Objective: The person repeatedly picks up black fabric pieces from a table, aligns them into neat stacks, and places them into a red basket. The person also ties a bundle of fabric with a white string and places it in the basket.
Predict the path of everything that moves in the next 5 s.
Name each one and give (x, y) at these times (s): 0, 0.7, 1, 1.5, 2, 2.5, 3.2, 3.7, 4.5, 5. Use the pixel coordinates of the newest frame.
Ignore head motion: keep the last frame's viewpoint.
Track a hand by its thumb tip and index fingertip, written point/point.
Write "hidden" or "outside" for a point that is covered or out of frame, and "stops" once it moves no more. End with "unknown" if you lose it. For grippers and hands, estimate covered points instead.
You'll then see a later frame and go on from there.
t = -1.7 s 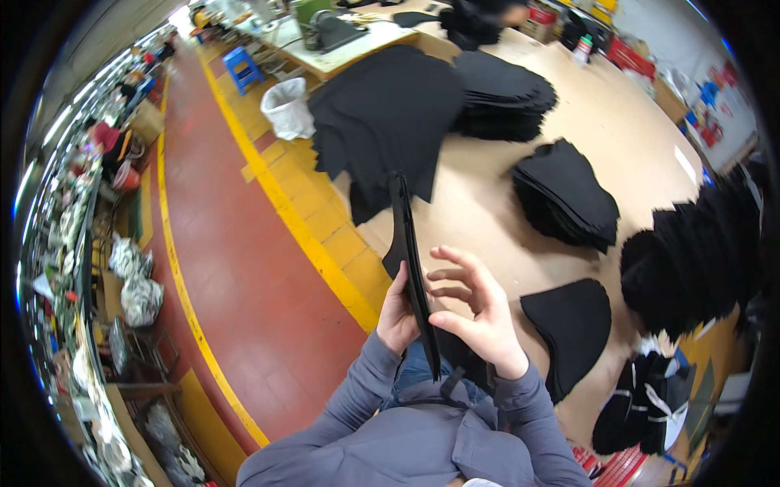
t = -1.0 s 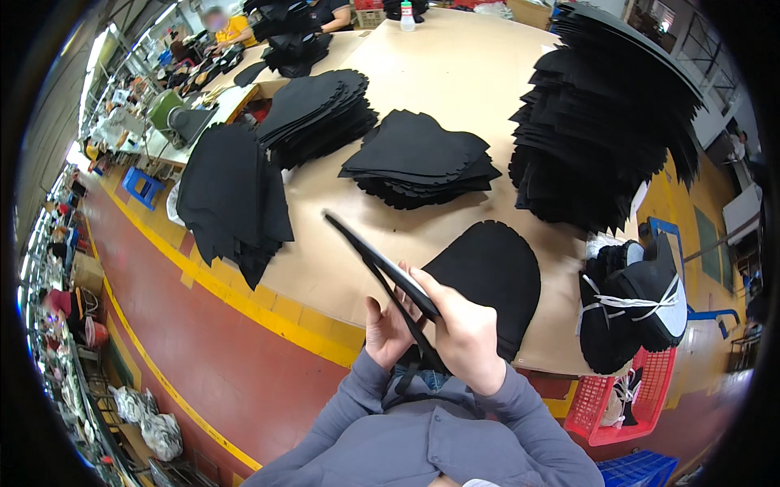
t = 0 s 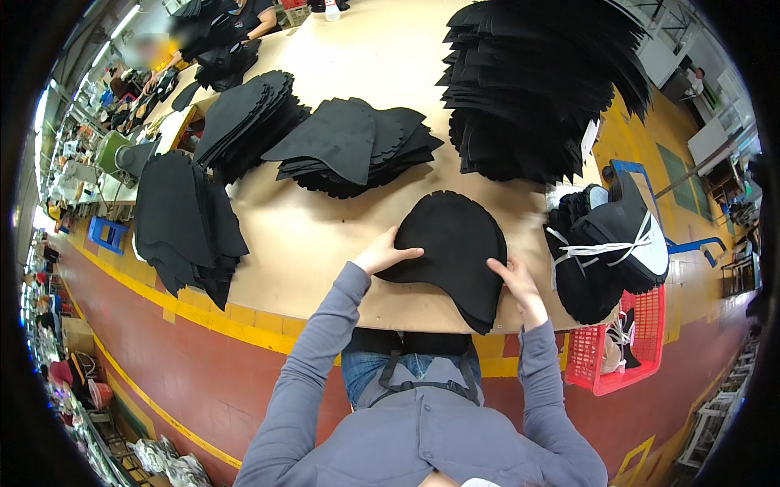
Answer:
neat stack of black fabric pieces: (448, 250) (403, 295) (394, 314) (441, 305) (477, 253) stops
small stack of black fabric pieces: hidden hidden hidden hidden (162, 228) (178, 225) (158, 249) (234, 295) (305, 260) (305, 260)
left hand: (419, 253)/(400, 231) (370, 324)/(346, 282) (372, 310)/(349, 280) (392, 307)/(387, 283) (208, 266)/(205, 255) (166, 240)/(170, 249) (188, 271)/(183, 263) (264, 344)/(239, 314) (203, 232)/(183, 226) (207, 252)/(222, 247)
right hand: (486, 264)/(493, 258) (436, 313)/(448, 265) (432, 313)/(440, 274) (467, 292)/(471, 278) (531, 247)/(543, 227) (197, 188)/(205, 174) (206, 217)/(215, 191) (305, 297)/(289, 260) (347, 225)/(350, 203) (263, 269)/(265, 248)

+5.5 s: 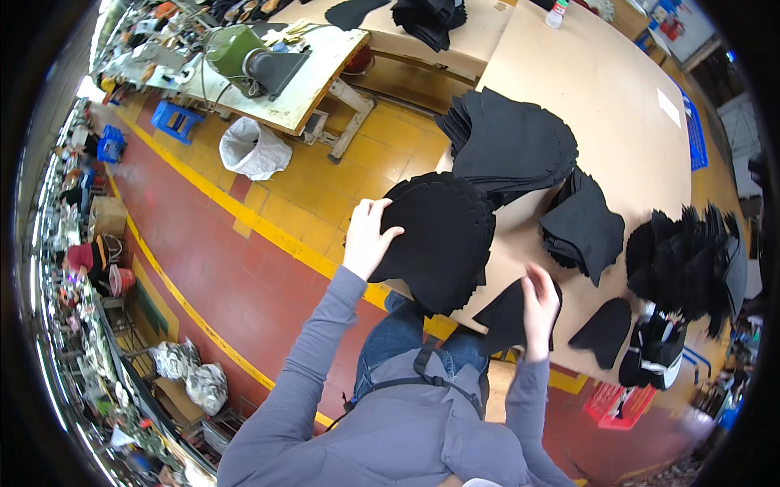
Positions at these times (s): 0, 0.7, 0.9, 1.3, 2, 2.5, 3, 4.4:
few black fabric pieces: (439, 243) (430, 281) (429, 299) (438, 298) (436, 303) (449, 264) (611, 245) (582, 227)
thick stack of black fabric pieces with grey patch: hidden hidden hidden hidden hidden hidden (429, 243) (432, 292)
left hand: (398, 230)/(387, 206) (405, 281)/(414, 267) (403, 284)/(413, 279) (404, 285)/(417, 279) (403, 287)/(409, 280) (413, 256)/(393, 204) (396, 250)/(398, 214) (417, 300)/(420, 291)
right hand: (523, 283)/(531, 267) (447, 272)/(444, 260) (446, 251)/(449, 240) (467, 220)/(468, 199) (473, 249)/(464, 246) (474, 290)/(482, 274) (644, 276)/(658, 273) (480, 255)/(494, 236)

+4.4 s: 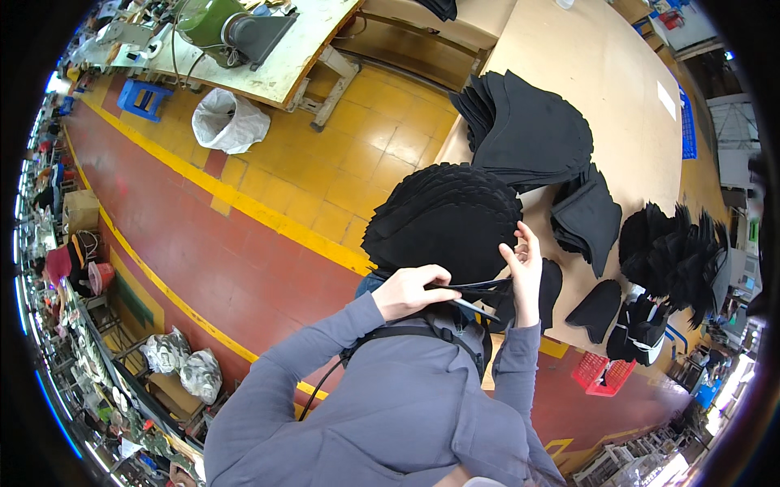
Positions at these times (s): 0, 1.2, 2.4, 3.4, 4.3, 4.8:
thick stack of black fabric pieces with grey patch: (457, 286) (488, 260) (479, 246) (475, 245) (508, 237) (517, 284)
left hand: (446, 297)/(451, 290) (476, 276)/(485, 256) (450, 257)/(455, 219) (447, 262)/(460, 208) (461, 244)/(489, 224) (505, 334)/(501, 337)
right hand: (502, 248)/(515, 228) (489, 270)/(504, 254) (485, 270)/(502, 251) (478, 265)/(522, 239) (514, 293)/(546, 267) (529, 309)/(545, 295)

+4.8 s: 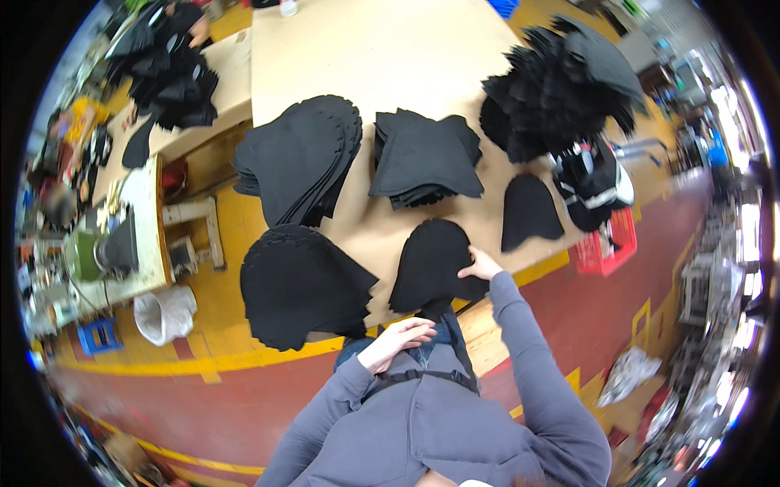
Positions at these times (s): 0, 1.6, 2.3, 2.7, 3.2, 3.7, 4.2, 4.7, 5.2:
small stack of black fabric pieces: (433, 278) (433, 278) (433, 278) (433, 278) (366, 261) hidden hidden hidden hidden
thick stack of black fabric pieces with grey patch: (433, 264) (453, 304) (464, 272) (487, 280) (420, 318) (451, 293) (458, 247) (457, 253) (444, 241)
left hand: (424, 329)/(433, 330) (466, 322)/(439, 317) (489, 290)/(447, 286) (490, 288)/(460, 287) (411, 361)/(392, 345) (445, 321)/(412, 306) (459, 264)/(438, 258) (463, 261)/(415, 274) (453, 256)/(426, 257)
right hand: (459, 276)/(469, 248) (495, 294)/(474, 246) (482, 216)/(456, 223) (502, 231)/(469, 221) (402, 241)/(403, 228) (477, 251)/(465, 247) (645, 302)/(628, 308) unknown

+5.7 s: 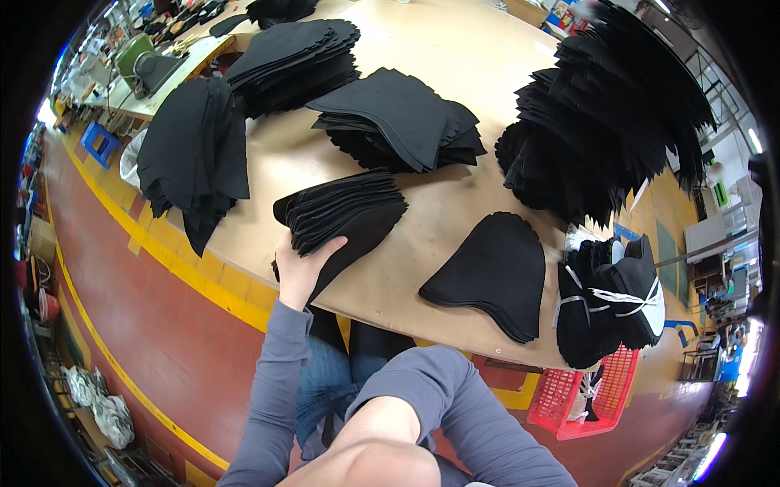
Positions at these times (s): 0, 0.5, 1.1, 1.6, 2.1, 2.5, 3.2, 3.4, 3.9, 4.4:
thick stack of black fabric pieces with grey patch: (345, 215) (343, 216) (347, 240) (330, 234) (313, 243) (302, 266) (337, 304) (315, 313) (329, 282) (321, 251)
left hand: (340, 242)/(321, 221) (340, 242)/(320, 223) (337, 276)/(317, 229) (330, 286)/(258, 207) (314, 292)/(254, 237) (296, 288)/(275, 255) (319, 306)/(291, 250) (307, 305)/(289, 272) (318, 310)/(315, 293) (292, 342)/(308, 285)

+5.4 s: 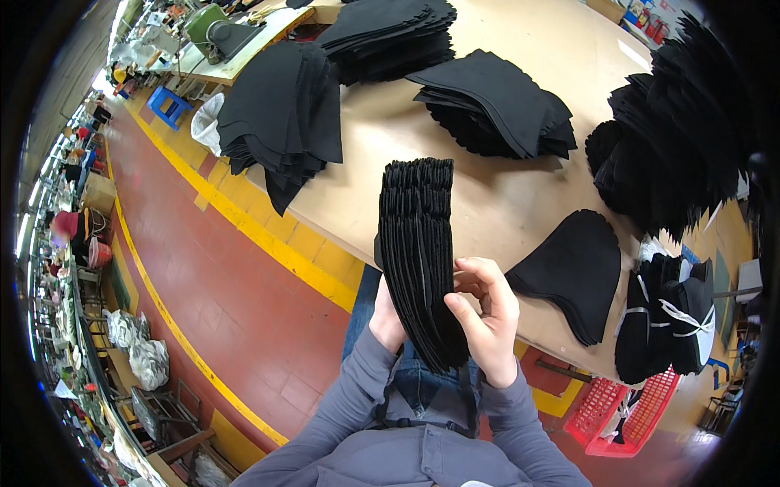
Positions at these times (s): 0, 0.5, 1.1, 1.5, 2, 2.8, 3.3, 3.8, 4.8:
thick stack of black fabric pieces with grey patch: (418, 258) (394, 265) (407, 268) (403, 264) (429, 236) (420, 229) (422, 221) (414, 209) (443, 236)
left hand: (412, 266)/(434, 250) (393, 272)/(412, 255) (415, 289)/(423, 262) (417, 281)/(426, 257) (386, 258)/(412, 240) (396, 255)/(389, 229) (420, 247)/(372, 174) (404, 255)/(375, 202) (433, 270)/(419, 216)
right hand: (444, 299)/(455, 261) (441, 305)/(453, 285) (442, 315)/(454, 268) (451, 298)/(452, 268) (462, 299)/(523, 237) (515, 227)/(493, 208) (509, 198)/(480, 173) (449, 254)/(475, 190) (467, 276)/(474, 241)

